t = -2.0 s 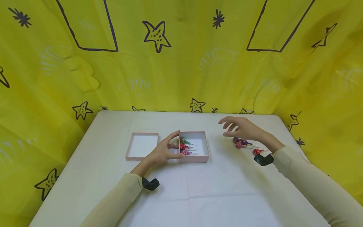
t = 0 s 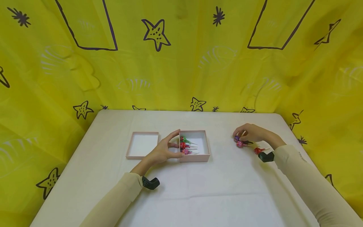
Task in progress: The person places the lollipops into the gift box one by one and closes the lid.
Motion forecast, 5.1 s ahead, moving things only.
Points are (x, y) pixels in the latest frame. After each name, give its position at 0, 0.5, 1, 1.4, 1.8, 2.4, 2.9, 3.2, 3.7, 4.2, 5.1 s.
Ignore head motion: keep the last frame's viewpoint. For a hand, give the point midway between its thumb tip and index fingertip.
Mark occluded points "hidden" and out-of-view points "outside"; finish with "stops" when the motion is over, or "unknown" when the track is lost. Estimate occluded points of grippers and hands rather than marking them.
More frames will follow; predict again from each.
purple lollipop: (237, 138) (237, 138) (237, 138) (235, 133) (234, 126) (229, 115) (226, 115) (222, 116) (206, 120) (194, 125) (185, 135)
right hand: (239, 140) (239, 140) (239, 139) (237, 135) (236, 128) (233, 117) (230, 116) (225, 117) (210, 121) (198, 126) (188, 136)

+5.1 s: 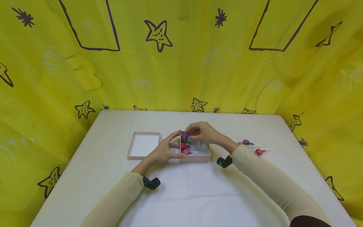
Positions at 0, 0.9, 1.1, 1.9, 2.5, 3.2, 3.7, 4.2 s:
right hand: (189, 137) (186, 140) (186, 140) (187, 140) (188, 140) (206, 137) (229, 136) (243, 138)

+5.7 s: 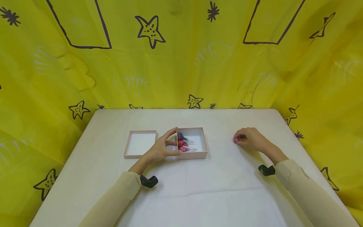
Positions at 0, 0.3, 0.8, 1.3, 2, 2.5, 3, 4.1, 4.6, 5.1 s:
pink lollipop: (236, 140) (236, 140) (235, 140) (235, 138) (231, 125) (225, 118) (220, 118) (189, 130) (186, 137) (186, 140)
right hand: (239, 142) (239, 142) (239, 141) (238, 141) (234, 128) (228, 120) (222, 121) (191, 132) (189, 139) (188, 142)

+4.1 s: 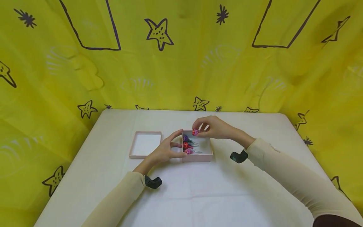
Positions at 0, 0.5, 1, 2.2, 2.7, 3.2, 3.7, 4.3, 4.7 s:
pink lollipop: (195, 132) (192, 140) (191, 142) (193, 150) stops
right hand: (197, 134) (194, 141) (194, 144) (194, 146) (194, 144) (201, 139) (221, 137) (249, 142) (260, 150)

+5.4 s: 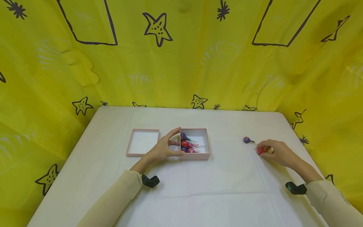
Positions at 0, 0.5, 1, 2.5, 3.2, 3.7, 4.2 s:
red lollipop: (260, 151) (260, 151) (260, 151) (218, 124) (195, 132) (189, 142) (187, 148)
right hand: (262, 153) (262, 153) (262, 153) (219, 127) (197, 135) (191, 145) (189, 150)

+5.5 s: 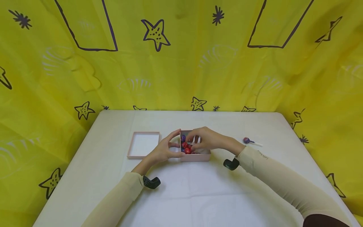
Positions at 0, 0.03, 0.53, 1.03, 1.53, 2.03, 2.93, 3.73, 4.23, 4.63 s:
right hand: (192, 147) (192, 146) (197, 139) (215, 132) (232, 130) (243, 133) (248, 142) (248, 142) (248, 142) (246, 137)

